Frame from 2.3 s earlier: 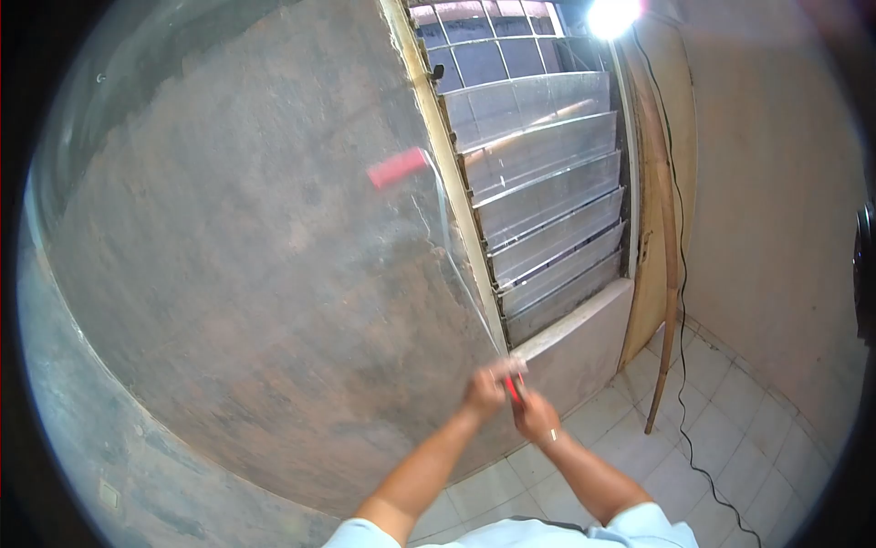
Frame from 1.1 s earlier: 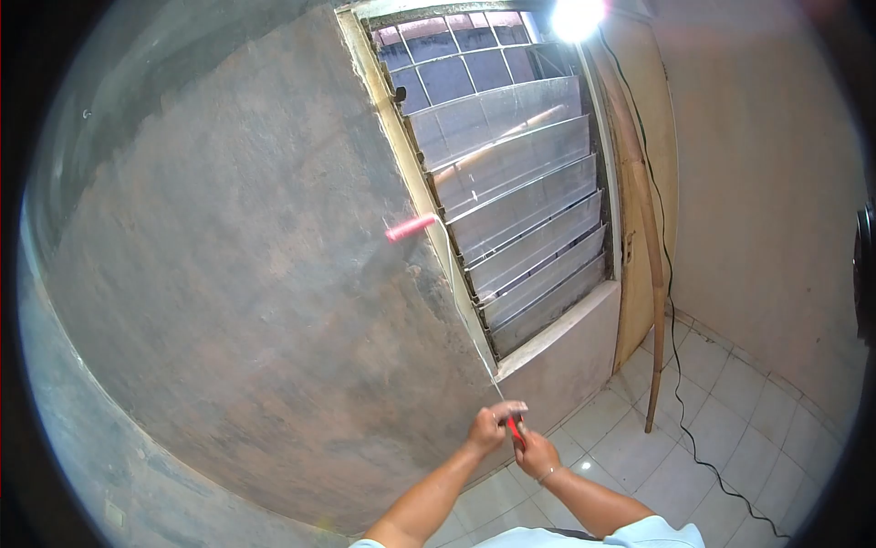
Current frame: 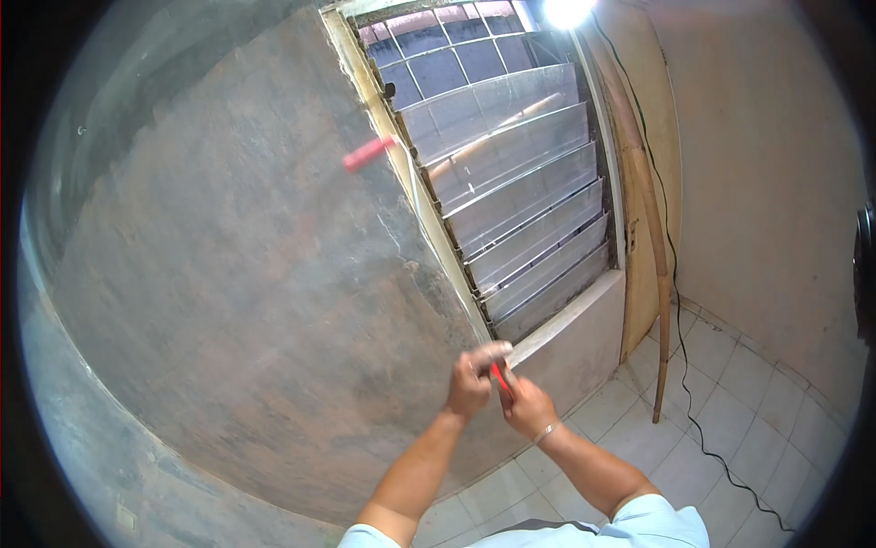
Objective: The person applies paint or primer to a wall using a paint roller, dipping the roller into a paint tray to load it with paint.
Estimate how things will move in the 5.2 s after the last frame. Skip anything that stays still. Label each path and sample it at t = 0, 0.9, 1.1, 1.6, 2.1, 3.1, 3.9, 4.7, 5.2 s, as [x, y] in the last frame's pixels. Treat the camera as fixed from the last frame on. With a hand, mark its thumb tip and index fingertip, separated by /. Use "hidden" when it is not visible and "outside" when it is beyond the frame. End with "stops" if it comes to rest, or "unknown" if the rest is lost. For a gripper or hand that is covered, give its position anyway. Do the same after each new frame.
long-handled pink paint roller with red grip: [422, 226] [371, 150] [426, 224] [378, 148] [426, 265] [327, 166] [440, 299] [451, 298] [464, 316]
left hand: [484, 378]/[508, 351] [440, 304]/[461, 275] [481, 361]/[501, 340] [443, 298]/[460, 272] [484, 386]/[496, 372] [404, 280]/[407, 261] [501, 405]/[519, 390] [500, 409]/[521, 391] [497, 420]/[520, 402]
right hand: [504, 392]/[503, 368] [460, 327]/[458, 288] [496, 387]/[495, 356] [457, 329]/[456, 288] [494, 412]/[487, 385] [412, 316]/[407, 276] [517, 421]/[514, 406] [518, 430]/[518, 413] [511, 438]/[513, 427]

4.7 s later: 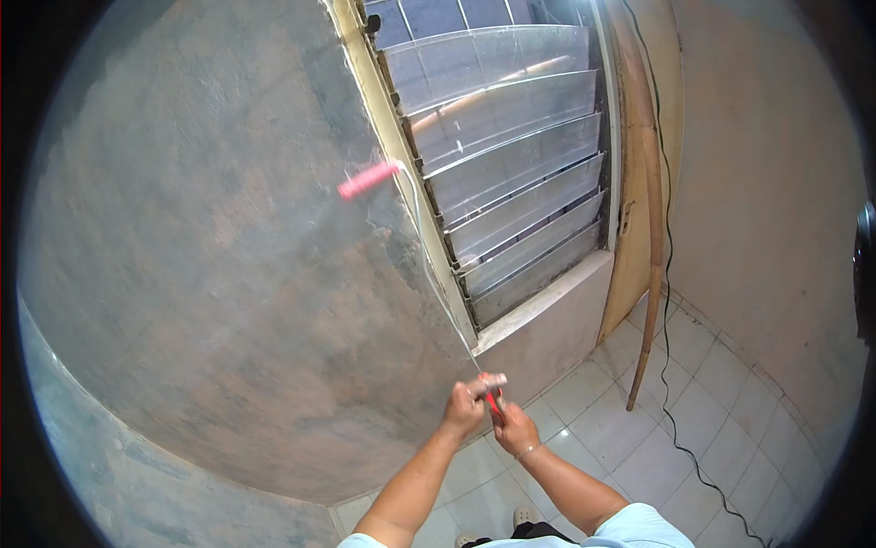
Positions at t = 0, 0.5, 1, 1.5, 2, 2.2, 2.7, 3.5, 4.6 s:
long-handled pink paint roller with red grip: [428, 271] [442, 293] [429, 255] [393, 271] [443, 347] [369, 213] [428, 300] [334, 225] [276, 257]
left hand: [478, 403]/[503, 384] [475, 414]/[501, 397] [474, 400]/[502, 382] [461, 398]/[487, 378] [482, 442]/[503, 430] [450, 365]/[462, 349] [475, 419]/[495, 401] [412, 370]/[418, 353] [345, 399]/[352, 383]
right hand: [496, 424]/[497, 406] [488, 432]/[490, 420] [491, 415]/[493, 400] [481, 412]/[480, 389] [497, 461]/[495, 444] [460, 390]/[459, 365] [491, 438]/[492, 425] [423, 398]/[421, 379] [369, 418]/[369, 407]

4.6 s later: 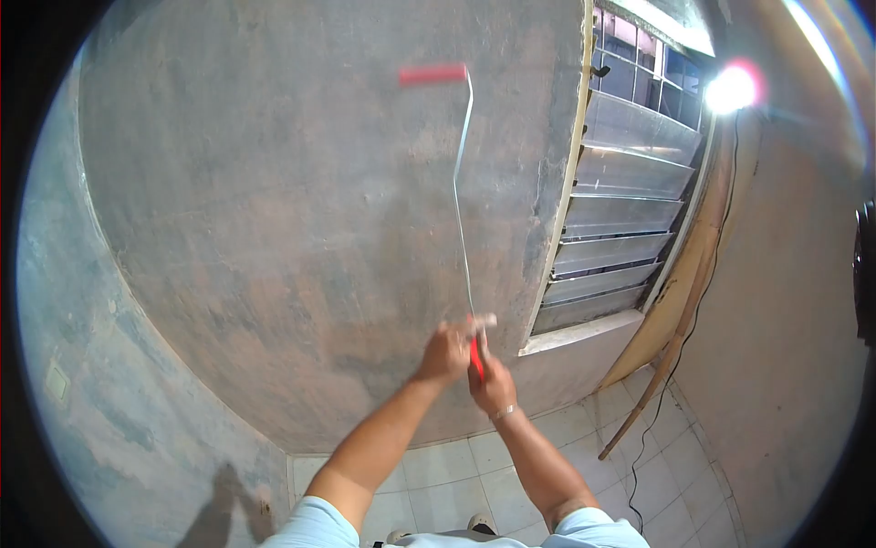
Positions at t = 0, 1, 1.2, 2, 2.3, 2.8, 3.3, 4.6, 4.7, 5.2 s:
long-handled pink paint roller with red grip: [457, 195] [411, 355] [416, 390] [371, 514] outside outside outside outside outside outside
left hand: [474, 341]/[490, 328] [417, 457]/[433, 450] [427, 495]/[447, 488] outside outside outside unknown
right hand: [472, 368]/[473, 358] [419, 478]/[430, 456] [434, 518]/[447, 494] outside/[456, 543] outside outside outside outside outside outside

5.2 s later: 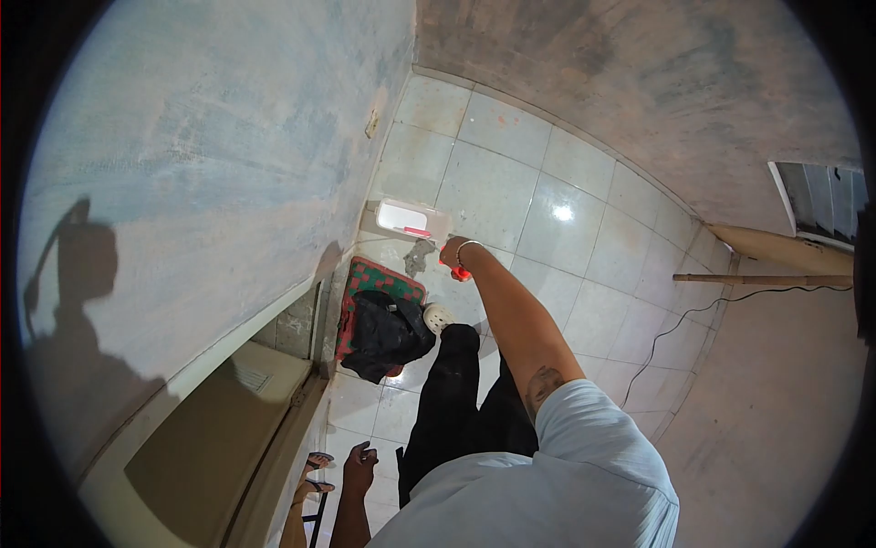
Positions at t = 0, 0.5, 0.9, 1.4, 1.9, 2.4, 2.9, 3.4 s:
right hand: [447, 259]/[449, 267] [457, 249]/[461, 254] [472, 242]/[472, 247] [456, 240]/[453, 244] [450, 241]/[449, 245] [449, 252]/[449, 250] [464, 238]/[466, 238] [460, 258]/[469, 263]

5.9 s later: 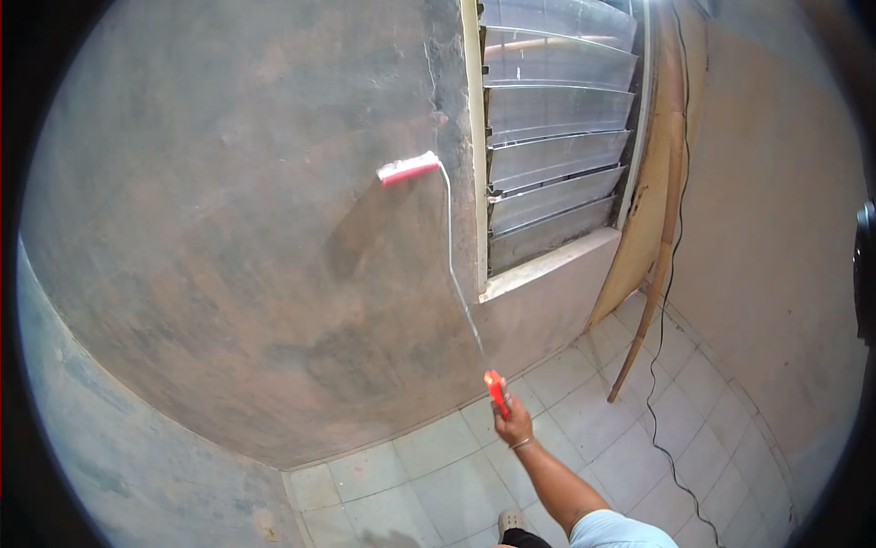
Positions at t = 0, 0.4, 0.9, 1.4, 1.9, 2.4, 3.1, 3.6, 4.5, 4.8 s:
long-handled pink paint roller with red grip: hidden [442, 243] [459, 298] [476, 325] [459, 287] [474, 239] [487, 288] [488, 280] [447, 273] [443, 316]

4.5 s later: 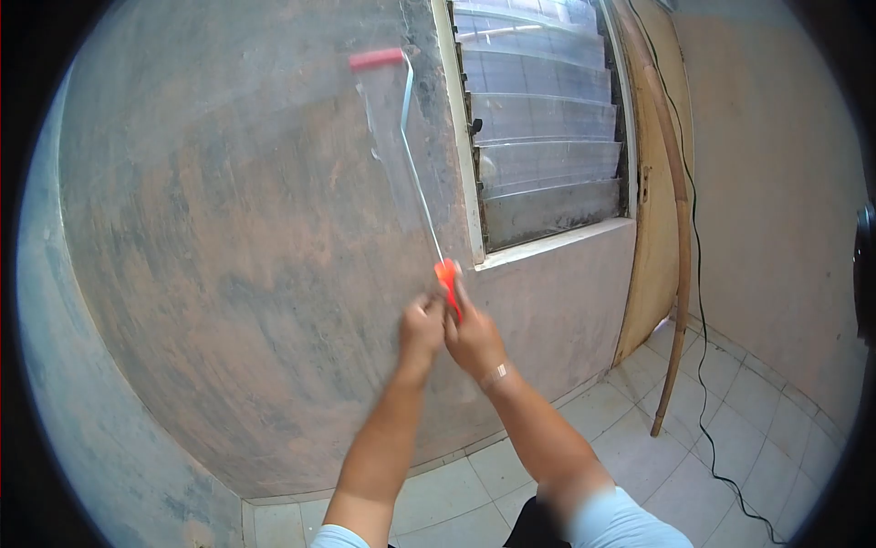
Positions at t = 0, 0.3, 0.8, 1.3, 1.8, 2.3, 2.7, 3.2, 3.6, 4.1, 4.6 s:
long-handled pink paint roller with red grip: [411, 159] [420, 257] [382, 196] [369, 182] [435, 331] [481, 366] [456, 292] [461, 324] [444, 220] [445, 223] [435, 153]
left hand: [443, 300]/[446, 317] [417, 402]/[422, 400] [408, 484]/[415, 480] [386, 497]/[394, 495] [379, 504]/[386, 503] [392, 505]/[399, 503] [400, 501]/[407, 498] [401, 503]/[406, 497] [405, 502]/[410, 496] [400, 505]/[407, 501] [392, 509]/[399, 503]
right hand: [450, 321]/[463, 278] [466, 405]/[476, 368] [430, 362]/[442, 322] [422, 350]/[433, 309] [479, 460]/[489, 432] [510, 470]/[519, 445] [487, 426]/[499, 398] [489, 449]/[500, 421] [477, 371]/[492, 338] [479, 378]/[493, 348] [462, 300]/[478, 259]

